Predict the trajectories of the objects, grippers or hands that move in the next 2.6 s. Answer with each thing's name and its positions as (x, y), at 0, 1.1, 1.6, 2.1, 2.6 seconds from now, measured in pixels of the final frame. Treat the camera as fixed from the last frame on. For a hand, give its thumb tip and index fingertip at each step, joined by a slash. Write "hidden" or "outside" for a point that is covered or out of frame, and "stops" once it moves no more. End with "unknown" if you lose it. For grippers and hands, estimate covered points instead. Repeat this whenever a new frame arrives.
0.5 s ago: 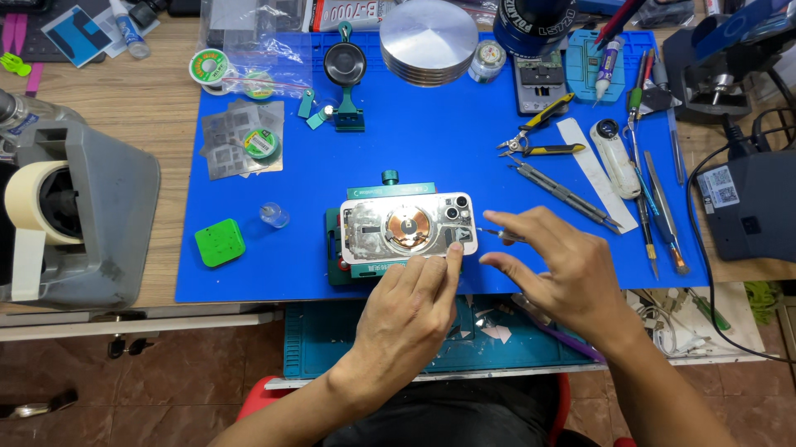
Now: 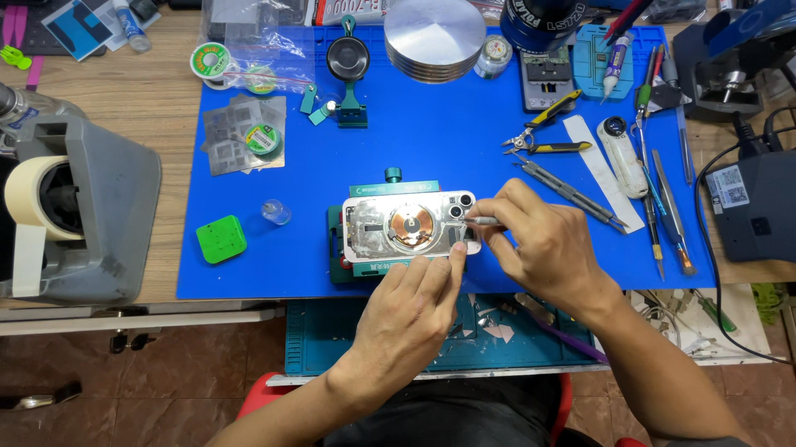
thin metal craft knife: (496, 222) (547, 282) (519, 246) (501, 240) (506, 239)
left hand: (439, 278)/(463, 241) (451, 290)/(454, 271) (423, 275)/(424, 252) stops
right hand: (488, 218)/(475, 212) (532, 276)/(508, 267) (514, 255)/(502, 212) (491, 248)/(475, 231) (498, 241)/(463, 222)

